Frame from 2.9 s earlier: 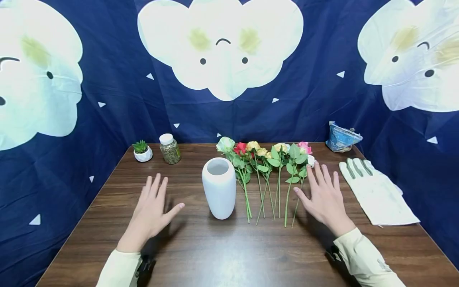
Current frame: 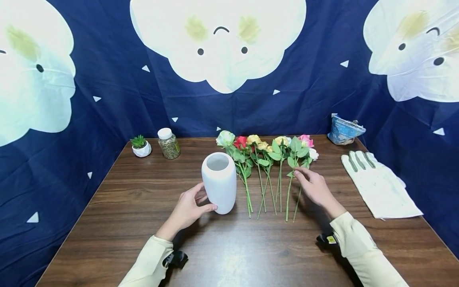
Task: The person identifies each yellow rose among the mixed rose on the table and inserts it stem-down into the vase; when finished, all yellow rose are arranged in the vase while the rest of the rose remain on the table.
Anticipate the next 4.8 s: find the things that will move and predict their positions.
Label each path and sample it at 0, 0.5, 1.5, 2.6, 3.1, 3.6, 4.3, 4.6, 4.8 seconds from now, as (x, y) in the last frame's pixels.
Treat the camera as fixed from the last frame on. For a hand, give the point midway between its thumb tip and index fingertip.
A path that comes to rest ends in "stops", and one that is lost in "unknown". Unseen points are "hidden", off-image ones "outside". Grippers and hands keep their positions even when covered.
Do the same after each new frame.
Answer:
yellow rose: (281, 165) (281, 165) (281, 165) (281, 165) (281, 165) (282, 164) (288, 158) (293, 154) (295, 153)
right hand: (290, 169) (286, 170) (280, 172) (275, 174) (275, 173) (275, 173) (281, 163) (285, 159) (286, 158)

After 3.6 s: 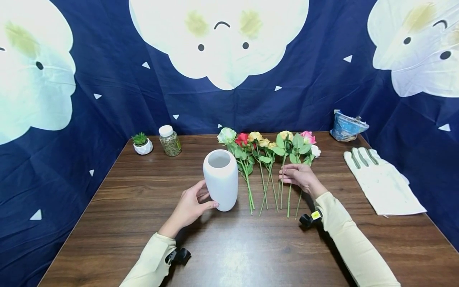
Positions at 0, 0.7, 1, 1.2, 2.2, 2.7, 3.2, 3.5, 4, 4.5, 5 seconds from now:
yellow rose: (284, 161) (290, 155) (295, 152) (297, 150) (304, 142) (302, 137) (296, 130) (291, 123) (279, 116) (262, 113) (247, 112)
right hand: (276, 170) (283, 160) (286, 157) (287, 155) (290, 145) (287, 140) (281, 133) (275, 128) (260, 125) (242, 126) (228, 128)

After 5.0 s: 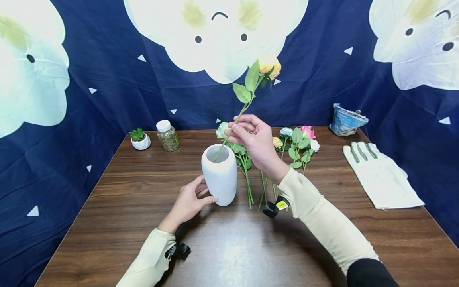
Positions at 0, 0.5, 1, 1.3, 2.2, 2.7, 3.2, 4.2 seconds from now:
yellow rose: (245, 107) (236, 107) (226, 110) (220, 113) (216, 146) stops
right hand: (227, 124) (219, 128) (212, 134) (209, 138) (265, 123) (285, 130) (273, 142) (258, 156)

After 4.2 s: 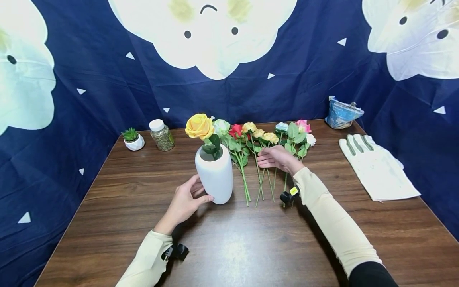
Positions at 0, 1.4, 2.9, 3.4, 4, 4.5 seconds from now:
yellow rose: (255, 153) (255, 153) (271, 138) (274, 127) (281, 114) (283, 110)
right hand: (254, 153) (249, 156) (266, 137) (268, 128) (271, 116) (273, 111)

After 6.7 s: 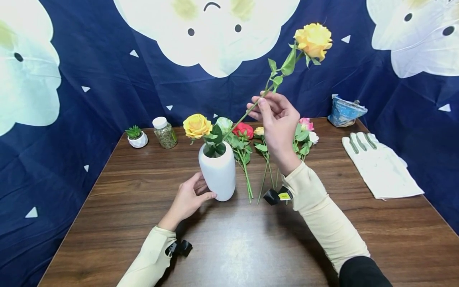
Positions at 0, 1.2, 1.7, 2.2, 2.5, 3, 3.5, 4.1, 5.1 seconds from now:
yellow rose: (270, 88) (247, 102) (228, 119) (225, 138) stops
right hand: (252, 97) (232, 113) (218, 132) (221, 141) (250, 134) (276, 132) (272, 145) (267, 154) (259, 160)

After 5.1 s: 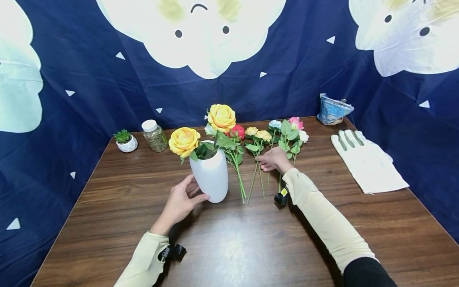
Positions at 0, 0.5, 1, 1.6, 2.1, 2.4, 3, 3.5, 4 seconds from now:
yellow rose: (258, 156) (260, 156) (261, 154) (262, 148) (263, 146) (265, 144) (268, 143) (274, 142) (282, 139)
right hand: (251, 160) (253, 160) (256, 158) (257, 154) (259, 152) (260, 150) (264, 147) (272, 144) (280, 138)

